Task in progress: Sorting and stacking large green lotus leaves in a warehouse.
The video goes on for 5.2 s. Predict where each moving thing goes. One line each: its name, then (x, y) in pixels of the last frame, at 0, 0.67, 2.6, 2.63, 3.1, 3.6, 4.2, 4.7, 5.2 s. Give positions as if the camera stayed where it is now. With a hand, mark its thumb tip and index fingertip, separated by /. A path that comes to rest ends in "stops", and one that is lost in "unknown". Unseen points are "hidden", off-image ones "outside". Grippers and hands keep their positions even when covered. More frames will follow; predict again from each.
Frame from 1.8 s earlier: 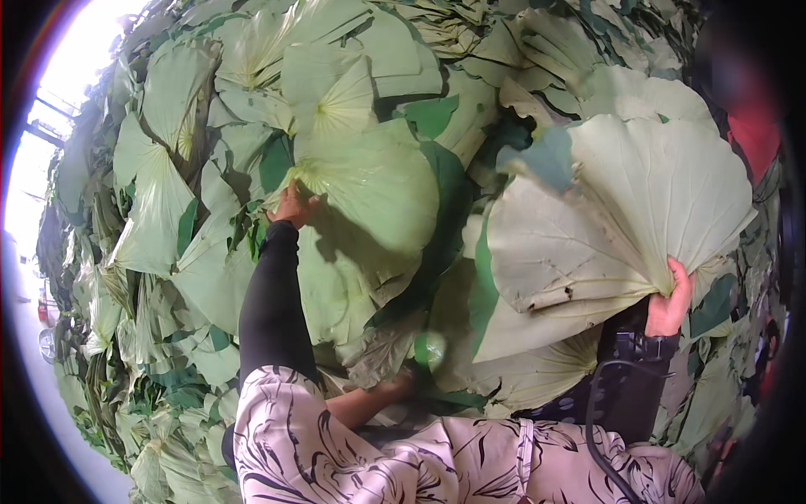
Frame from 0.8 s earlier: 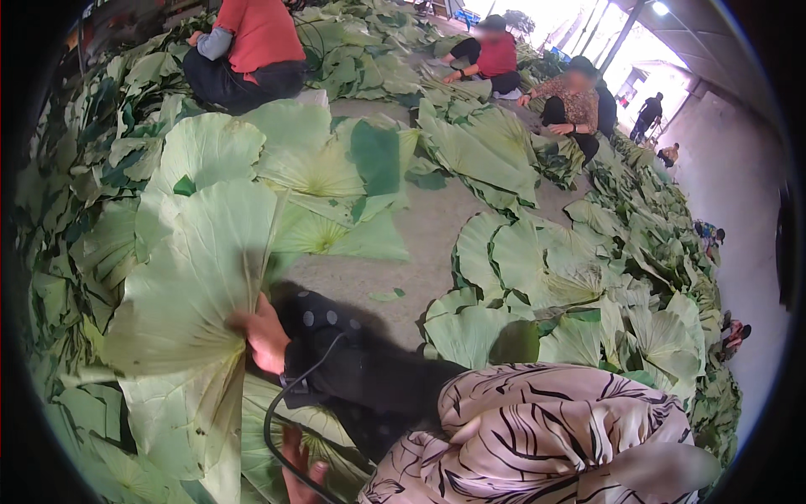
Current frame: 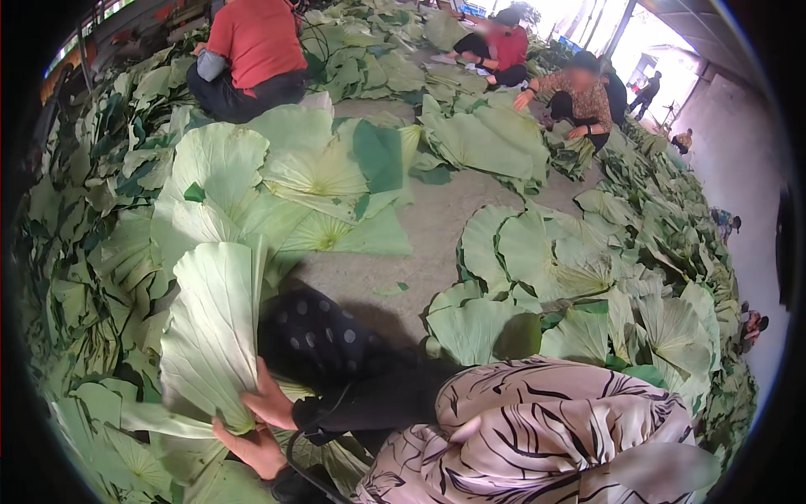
pale folded lotus leaves: (212, 334) (225, 326) (206, 374) stops
large lotus leaf with small holes: hidden hidden (208, 464) (207, 476) (224, 483) (205, 492) (241, 487) (260, 467) (185, 464)
left hand: (232, 421)/(214, 412) (211, 425)/(217, 417) outside outside outside outside (153, 496)/(113, 474) (265, 447)/(231, 436) (256, 502)/(253, 499)
right hand: (243, 396)/(249, 355) (258, 415)/(221, 405) (251, 403)/(247, 395) (248, 404)/(244, 396) (244, 405)/(241, 397) (250, 414)/(244, 407) (244, 393)/(238, 389) (265, 404)/(259, 393) (235, 361)/(234, 357)

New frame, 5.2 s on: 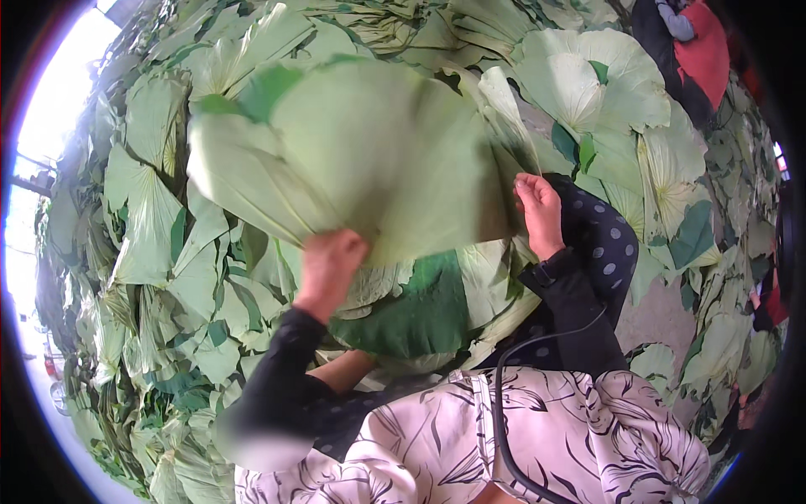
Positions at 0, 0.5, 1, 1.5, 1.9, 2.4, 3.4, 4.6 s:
large lotus leaf with small holes: (359, 164) (382, 215) (580, 139) (588, 151) (583, 153) (582, 154) (576, 144) (426, 230)
crumpled lotus leaf: hidden hidden (339, 223) (360, 244) (399, 244) (381, 275) (384, 301) hidden
fan-shaped green lotus leaf: hidden hidden hidden hidden hidden hidden (353, 206) (425, 223)
left hand: (355, 253)/(357, 249) (397, 270)/(403, 253) (367, 252)/(363, 238) (390, 300)/(394, 287) (405, 202)/(387, 174) (329, 296)/(334, 268) (290, 273)/(302, 257) (308, 292)/(294, 315)
right hand: (517, 184)/(516, 180) (441, 236)/(445, 228) (657, 172)/(649, 164) (653, 169)/(653, 164) (647, 170)/(651, 164) (654, 170)/(643, 176) (637, 160)/(631, 162) (492, 187)/(492, 180)

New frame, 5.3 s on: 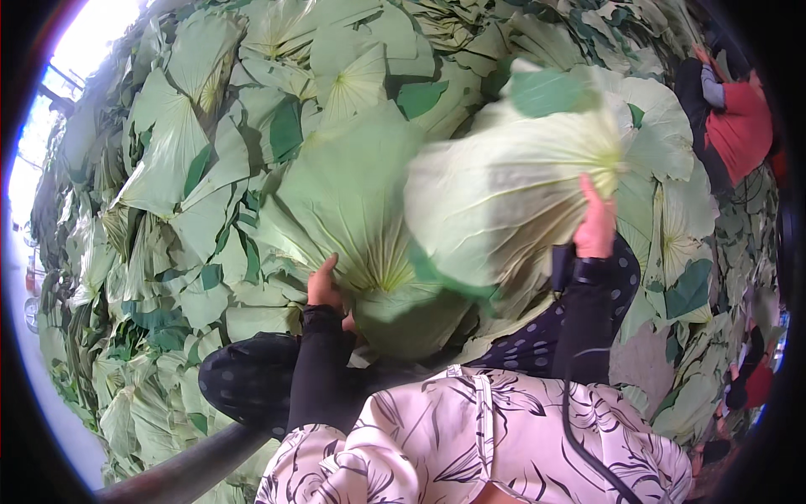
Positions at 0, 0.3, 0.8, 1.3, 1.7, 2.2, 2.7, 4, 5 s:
large lotus leaf with small holes: (510, 195) (613, 174) (689, 258) (665, 280) (618, 295) (663, 307) hidden hidden hidden
fan-shaped green lotus leaf: (510, 189) (620, 162) (695, 259) (670, 282) (623, 295) (667, 309) hidden hidden hidden
green lotus leaves with bright edges: (353, 214) (377, 211) (504, 132) (532, 133) (511, 123) (494, 122) (477, 127) (594, 183) (656, 197)
torn two-tone lotus leaf: hidden hidden hidden hidden hidden hidden hidden (333, 192) (380, 143)
left hand: (333, 258)/(335, 254) (346, 251)/(355, 248) (514, 233)/(508, 206) (515, 233)/(515, 191) (527, 197)/(501, 168) (506, 181)/(488, 148) (491, 188)/(488, 171) (328, 170)/(325, 163) (362, 161)/(380, 159)
right hand: (586, 178)/(592, 169) (677, 220)/(675, 212) (723, 318)/(721, 313) (694, 329)/(698, 324) (619, 340)/(616, 341) (670, 351)/(676, 348) (679, 353)/(679, 349) (696, 251)/(698, 232) (479, 277)/(480, 259)

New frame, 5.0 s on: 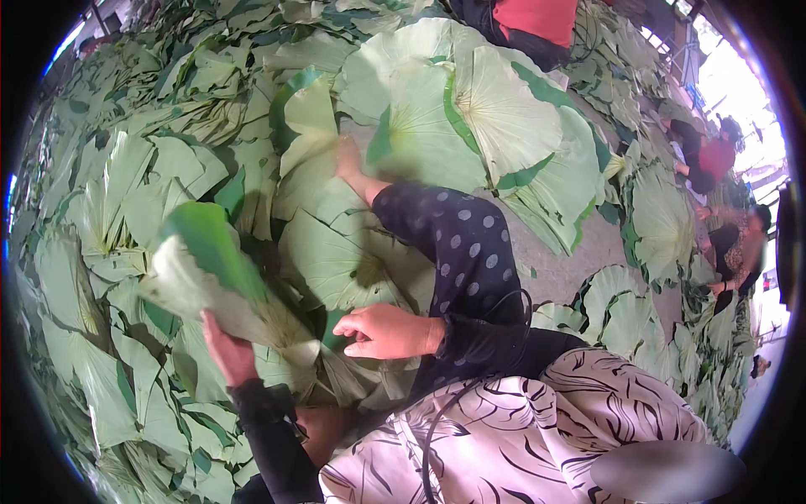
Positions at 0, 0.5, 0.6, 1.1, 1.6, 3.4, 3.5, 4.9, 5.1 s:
torn two-tone lotus leaf: (220, 277) (238, 303) (227, 309) (227, 309) (227, 309) (227, 309) (227, 309) hidden hidden
pale fan-shaped lotus leaves: (334, 265) (334, 265) (334, 265) (338, 176) (295, 289) (409, 139) (412, 123) (324, 294) (343, 274)
left hand: (211, 315)/(222, 300) (282, 350)/(291, 348) (296, 344)/(304, 341) (290, 275)/(316, 258) (337, 327)/(342, 301) (294, 354)/(292, 345) (300, 345)/(304, 338) (412, 358)/(412, 340) (408, 365)/(404, 344)
right hand: (352, 345)/(344, 328) (488, 175)/(510, 147) (494, 178)/(508, 156) (382, 302)/(376, 299) (367, 273)/(363, 279) (460, 178)/(450, 168) (494, 150)/(483, 143) (345, 258)/(344, 242) (371, 231)/(357, 213)

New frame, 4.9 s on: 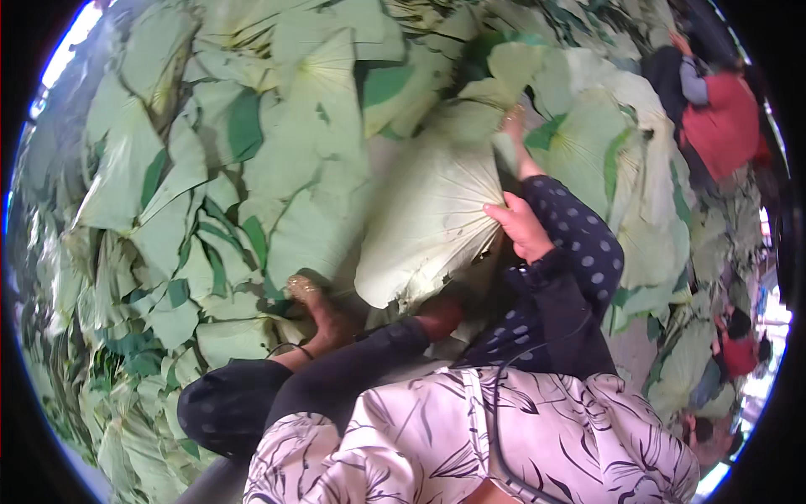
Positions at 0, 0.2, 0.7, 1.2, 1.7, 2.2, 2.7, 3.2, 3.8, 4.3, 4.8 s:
pale fan-shaped lotus leaves: (428, 220) (461, 217) (472, 197) (541, 165) (572, 139) (471, 204) (528, 163) (529, 163) (527, 176) (440, 198) (466, 189)
folded light green lotus leaf: (315, 227) (315, 227) (315, 227) (327, 205) (347, 194) (466, 189) (527, 143) (529, 141) (533, 162) (440, 184) (477, 148)
ragged green lotus leaf: (315, 113) (315, 113) (315, 113) (315, 113) (315, 113) (315, 113) (350, 156) (360, 165) (377, 176) (590, 121) (592, 163)
yellow-green lotus leaf with dark flap: hidden hidden hidden hidden hidden hidden hidden (394, 74) (394, 74) (394, 74) (375, 94)
left hand: (459, 327)/(468, 312) (465, 331)/(469, 311) (429, 282)/(420, 257) (345, 246)/(333, 235) (291, 205)/(291, 199) (444, 221)/(444, 210) (379, 254)/(380, 248) (368, 148)/(356, 137) (379, 216)/(389, 205) (546, 181)/(558, 147) (366, 143)/(357, 129)
right hand: (489, 205)/(489, 192) (525, 202)/(520, 178) (540, 202)/(543, 186) (588, 193)/(597, 178) (602, 195)/(612, 179) (514, 210)/(512, 205) (581, 188)/(573, 188) (569, 186)/(561, 190) (567, 193)/(561, 189) (511, 221)/(511, 213) (505, 219)/(506, 208)

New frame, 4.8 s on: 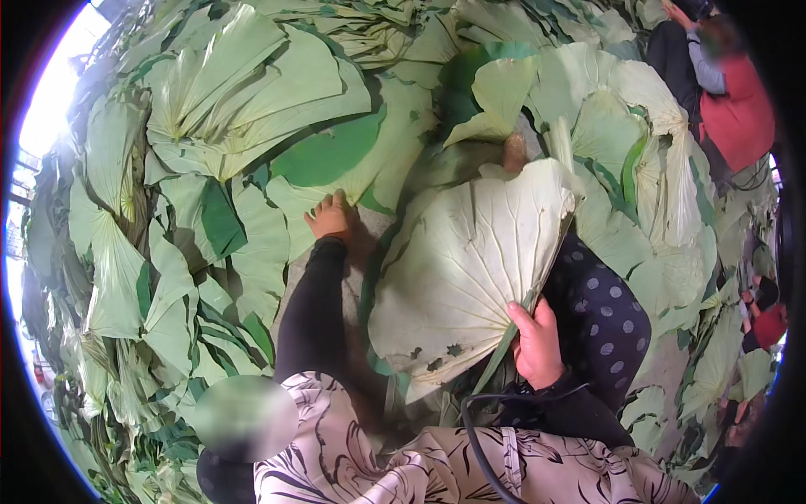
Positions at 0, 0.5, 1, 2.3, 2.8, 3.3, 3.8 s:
pale fan-shaped lotus leaves: (466, 271) (475, 270) (479, 249) (459, 136) (415, 185) (414, 180) (427, 216)
yellow-green lotus leaf with dark flap: (346, 157) (322, 211) (476, 306) (328, 154) (309, 187) (302, 184) (267, 320)
left hand: (352, 207)/(339, 192) (260, 219)/(275, 213) (469, 313)/(467, 284) (203, 280)/(186, 268) (219, 265)/(198, 254) (222, 271)/(202, 260) (287, 350)/(274, 337)
right hand: (514, 303)/(515, 285) (512, 302)/(513, 281) (484, 295)/(489, 273) (537, 185)/(541, 151) (481, 186)/(476, 185) (465, 207)/(464, 196) (489, 221)/(486, 213)

